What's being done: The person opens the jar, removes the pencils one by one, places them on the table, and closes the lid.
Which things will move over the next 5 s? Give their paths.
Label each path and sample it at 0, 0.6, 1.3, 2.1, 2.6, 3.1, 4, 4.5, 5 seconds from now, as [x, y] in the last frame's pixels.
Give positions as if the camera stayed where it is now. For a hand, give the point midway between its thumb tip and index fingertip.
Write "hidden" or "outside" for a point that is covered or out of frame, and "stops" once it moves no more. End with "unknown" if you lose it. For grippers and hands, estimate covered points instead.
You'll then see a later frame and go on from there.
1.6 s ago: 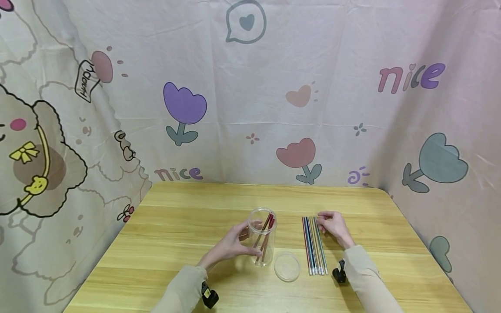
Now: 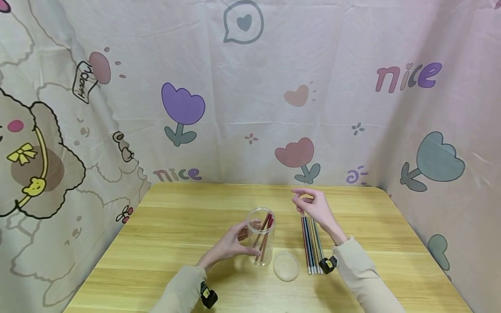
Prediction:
right hand: [288, 196] [277, 198] [267, 207] [265, 218] [266, 218] [264, 219] [263, 220] stops

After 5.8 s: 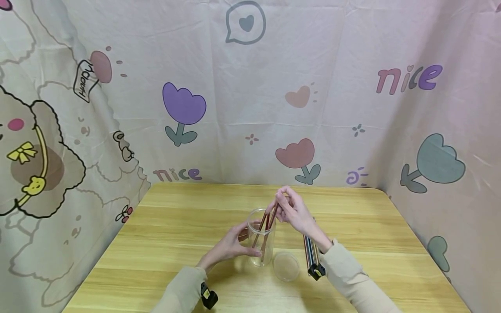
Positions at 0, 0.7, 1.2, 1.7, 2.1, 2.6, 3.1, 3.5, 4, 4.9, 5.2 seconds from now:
red pencil: [270, 224] [275, 218] [282, 210] [294, 203] [308, 197] [320, 195] [321, 208] [323, 216] [323, 224] [324, 235] [324, 238]
right hand: [272, 198] [277, 197] [288, 191] [309, 184] [326, 179] [340, 176] [327, 181] [321, 189] [315, 198] [315, 210] [315, 213]

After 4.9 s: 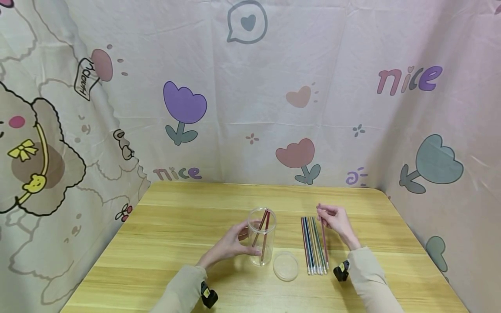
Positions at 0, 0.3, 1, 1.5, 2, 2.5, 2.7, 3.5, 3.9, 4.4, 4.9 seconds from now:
red pencil: [323, 235] [323, 237] [325, 243] stops
right hand: [315, 210] [315, 212] [314, 220] [313, 221] [313, 222] [314, 223] [314, 223] [314, 220] [312, 211] [305, 202] [294, 199]

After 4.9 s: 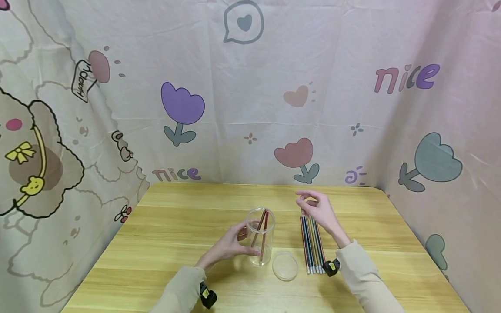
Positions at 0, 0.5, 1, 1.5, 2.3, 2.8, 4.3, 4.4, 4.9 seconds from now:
right hand: [293, 199] [283, 201] [271, 210] [264, 214] [264, 216] [264, 218] [262, 217] [262, 216] [265, 208]

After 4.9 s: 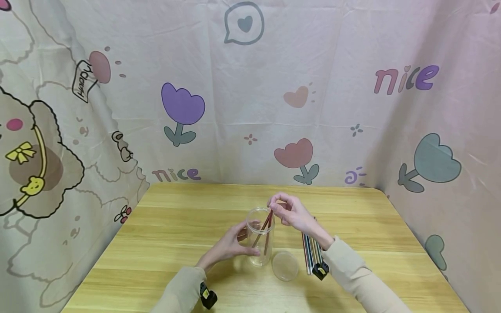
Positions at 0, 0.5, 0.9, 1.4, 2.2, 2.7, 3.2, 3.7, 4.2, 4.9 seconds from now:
red pencil: [268, 230] [270, 223] [273, 216] [278, 206] [291, 195] [308, 199] [316, 210] [319, 218] [321, 228] [322, 234]
right hand: [265, 208] [271, 201] [275, 197] [287, 190] [307, 182] [317, 174] [314, 180] [312, 190] [310, 200] [313, 208]

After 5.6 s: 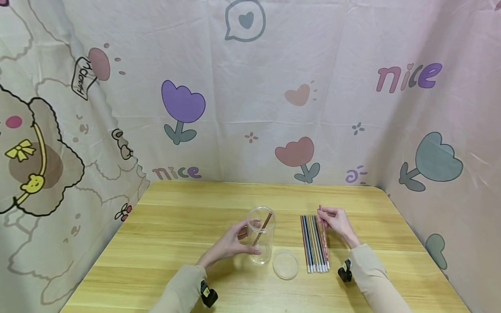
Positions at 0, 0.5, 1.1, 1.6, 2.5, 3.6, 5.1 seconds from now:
right hand: [316, 213] [315, 217] [315, 221] [316, 223] [317, 223] [312, 208] [272, 209]

